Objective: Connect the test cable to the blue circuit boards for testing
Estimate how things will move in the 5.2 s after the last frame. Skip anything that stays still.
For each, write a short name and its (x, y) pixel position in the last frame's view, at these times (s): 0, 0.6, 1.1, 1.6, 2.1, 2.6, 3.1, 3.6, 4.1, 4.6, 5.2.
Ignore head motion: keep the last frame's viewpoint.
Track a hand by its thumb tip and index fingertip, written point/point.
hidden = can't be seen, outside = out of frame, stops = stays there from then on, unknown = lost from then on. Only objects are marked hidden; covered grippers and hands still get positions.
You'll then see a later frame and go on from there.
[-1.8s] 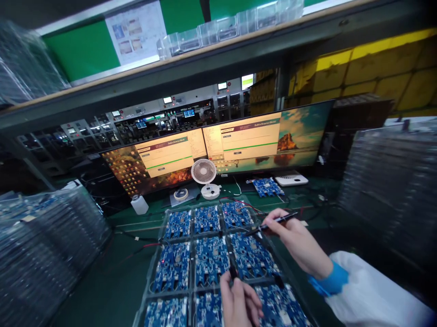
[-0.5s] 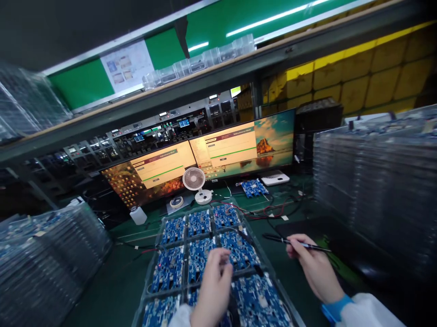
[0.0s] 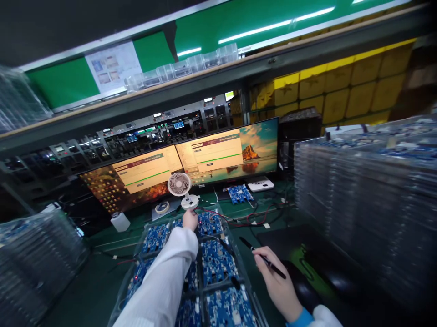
black marker pen: (264, 259) (263, 258) (264, 256) (280, 252) (274, 251) (271, 251) (254, 254) (258, 254) (257, 254) stops
yellow and black test cable: (213, 237) (214, 214) (222, 215) (228, 224) (224, 233) (227, 256) (234, 257) (235, 247) (236, 247) (232, 251) (233, 250)
red and black power cable: (234, 220) (234, 220) (234, 220) (234, 220) (234, 220) (234, 220) (234, 220) (234, 220) (234, 220) (234, 220) (211, 237)
left hand: (196, 216)/(196, 211) (201, 215)/(206, 214) (210, 218)/(213, 216) (214, 232)/(217, 232) (212, 236)/(212, 238) (218, 267)/(218, 267) (220, 272)/(224, 272) (220, 256)/(222, 256) (221, 256)/(223, 257) (211, 258)/(220, 244) (180, 254)/(185, 254)
right hand: (256, 255)/(253, 257) (256, 255)/(252, 258) (258, 252)/(254, 255) (271, 244)/(267, 243) (267, 247)/(262, 246) (265, 248)/(260, 247) (248, 261)/(245, 255) (248, 259)/(247, 252) (249, 260)/(247, 250) (247, 268)/(244, 252) (248, 268)/(244, 253)

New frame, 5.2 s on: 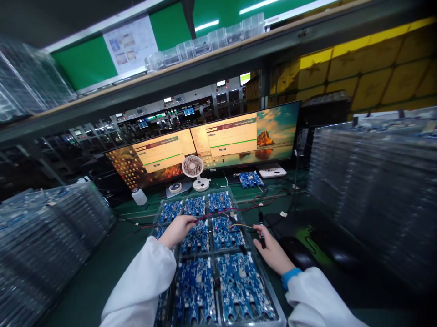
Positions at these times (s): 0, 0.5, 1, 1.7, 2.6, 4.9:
black marker pen: (262, 231) (262, 231) (250, 242) (250, 241) (272, 250) (174, 228)
red and black power cable: (223, 213) (234, 208) (234, 207) (234, 209) stops
left hand: (195, 223)/(199, 224) (210, 216)/(214, 213) (210, 218)/(215, 216) (210, 217)/(215, 216) (195, 259)/(199, 243) unknown
right hand: (255, 240)/(252, 228) (256, 237)/(252, 227) (249, 247)/(243, 245) (248, 247)/(243, 245) (256, 243)/(249, 235) (167, 229)/(171, 232)

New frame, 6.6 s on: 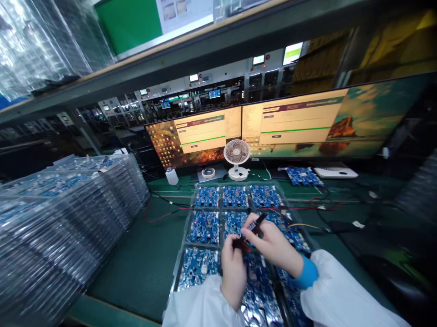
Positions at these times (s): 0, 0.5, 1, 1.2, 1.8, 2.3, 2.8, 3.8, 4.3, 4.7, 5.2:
black marker pen: (251, 228) (364, 251) (391, 275) (402, 286) (404, 288) stops
red and black power cable: (180, 208) (180, 208) (180, 205) (178, 205) (184, 211) (182, 211) (203, 206) (213, 207) stops
left hand: (241, 243)/(243, 240) (211, 229)/(216, 218) (193, 211)/(196, 207) (194, 209)/(195, 206) (207, 218)/(204, 221) (202, 217)/(201, 217) (227, 209)/(224, 215) (243, 226)/(245, 224) stops
right hand: (240, 228)/(245, 234) (348, 246)/(344, 248) unknown

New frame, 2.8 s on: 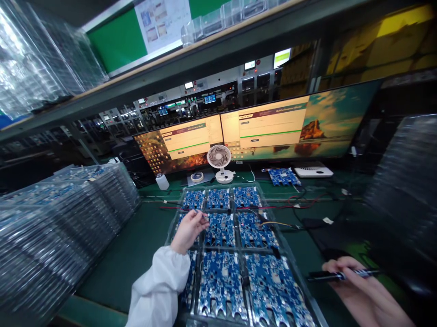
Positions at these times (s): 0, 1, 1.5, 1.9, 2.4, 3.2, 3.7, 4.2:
red and black power cable: (182, 209) (194, 209) (194, 210) (194, 210) (194, 210) (194, 211) (192, 210) (184, 209)
left hand: (203, 211)/(201, 217) (222, 227)/(223, 225) (222, 227)/(223, 225) (223, 226)/(223, 224) (222, 226)/(224, 224) (223, 229)/(223, 228) (217, 222)/(222, 219) (206, 211)/(208, 208)

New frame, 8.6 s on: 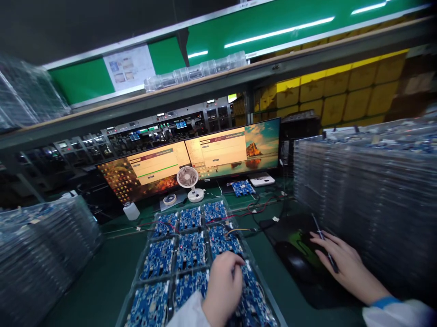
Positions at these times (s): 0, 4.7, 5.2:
black marker pen: (325, 244) hidden (287, 244)

